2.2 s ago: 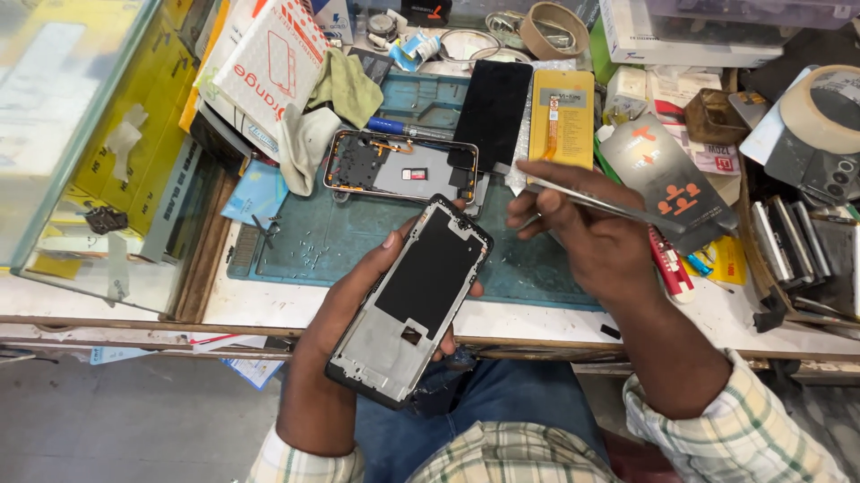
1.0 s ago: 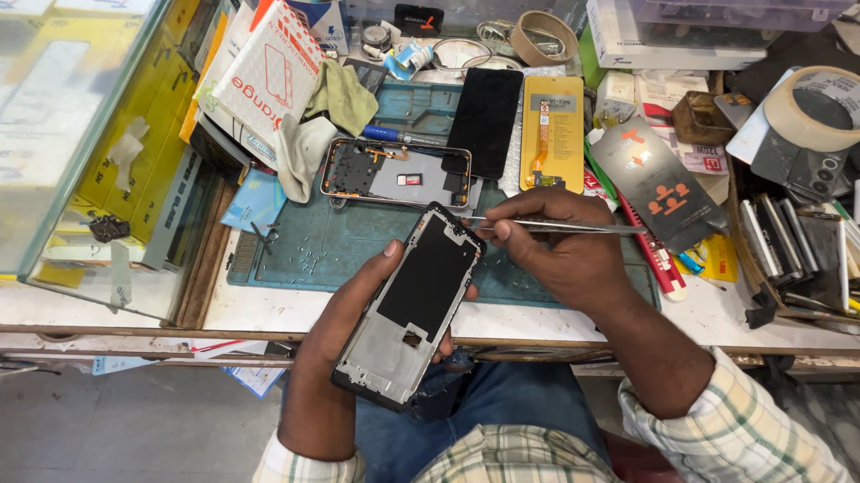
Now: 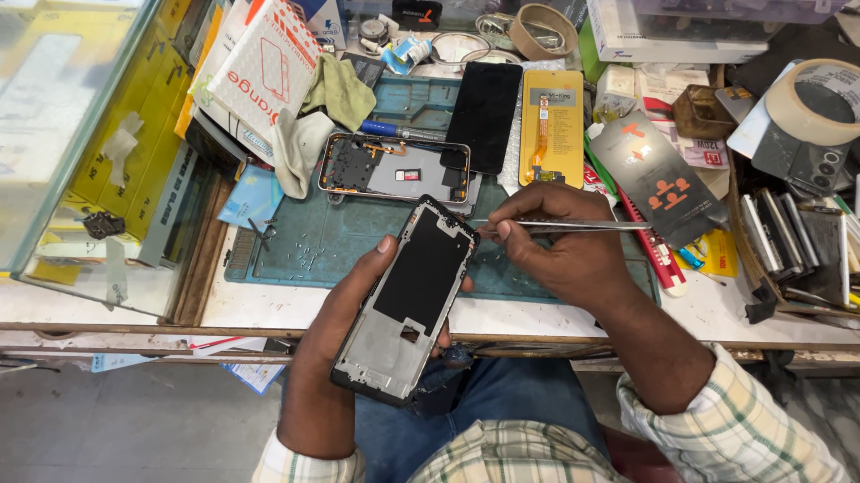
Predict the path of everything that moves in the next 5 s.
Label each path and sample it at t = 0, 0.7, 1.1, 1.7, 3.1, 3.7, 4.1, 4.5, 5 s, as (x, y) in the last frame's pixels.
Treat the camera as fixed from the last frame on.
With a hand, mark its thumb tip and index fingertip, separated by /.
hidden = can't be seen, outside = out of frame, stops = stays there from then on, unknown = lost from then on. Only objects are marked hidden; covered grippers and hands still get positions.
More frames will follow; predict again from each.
right hand: (502, 225)/(501, 220) (494, 232)/(494, 222) (494, 232)/(495, 221) (495, 234)/(496, 222) (493, 239)/(494, 236) (495, 239)/(500, 241) (498, 228)/(500, 217) (495, 238)/(495, 229) (493, 238)/(495, 230)

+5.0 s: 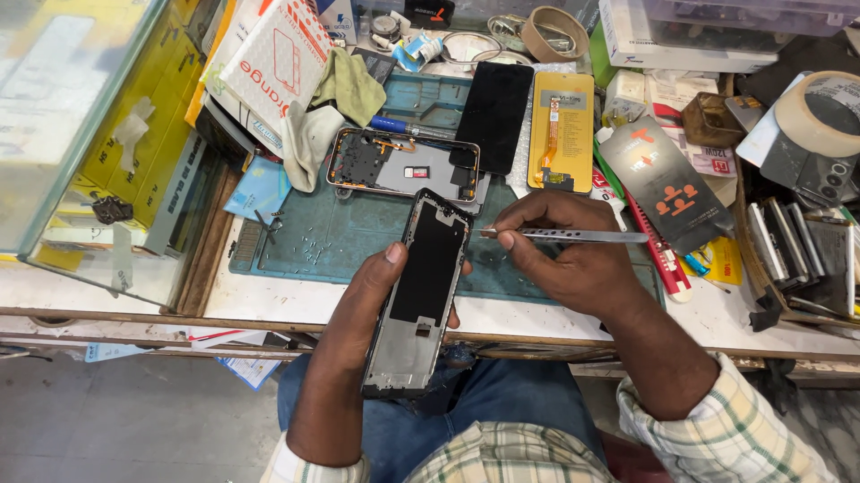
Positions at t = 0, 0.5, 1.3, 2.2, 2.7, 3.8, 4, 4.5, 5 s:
black and silver phone frame: (418, 294) (418, 292) (417, 289) (406, 279) (404, 267) (434, 269) (434, 269) (441, 276) (440, 275)
metal tweezers: (563, 235) (560, 235) (561, 235) (540, 277) (562, 262) (535, 311) (536, 312) (527, 301) (549, 310)
left hand: (394, 243)/(454, 245) (394, 242)/(452, 244) (389, 240)/(447, 242) (373, 230)/(431, 231) (363, 228)/(403, 206) (422, 265)/(421, 202) (425, 264)/(421, 203) (429, 266)/(429, 210) (431, 268)/(429, 207)
right hand: (505, 238)/(507, 230) (503, 240)/(507, 235) (501, 241)/(505, 235) (482, 289)/(481, 280) (493, 260)/(493, 237) (498, 301)/(495, 278) (498, 301)/(496, 280) (490, 293)/(487, 270) (498, 299)/(501, 282)

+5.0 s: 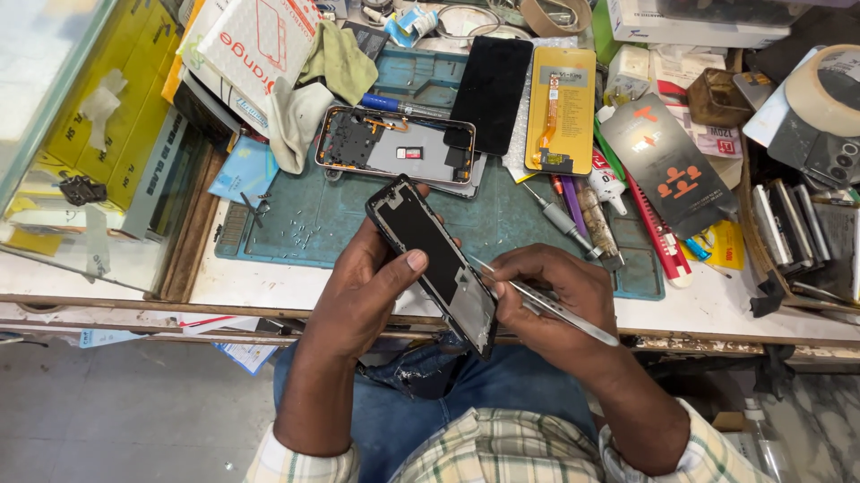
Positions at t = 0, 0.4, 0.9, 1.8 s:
metal tweezers: (546, 302) (558, 296) (589, 331) (590, 340)
right hand: (494, 290)/(497, 272) (514, 280)/(516, 263) (551, 309)/(564, 282) (540, 326)/(543, 308)

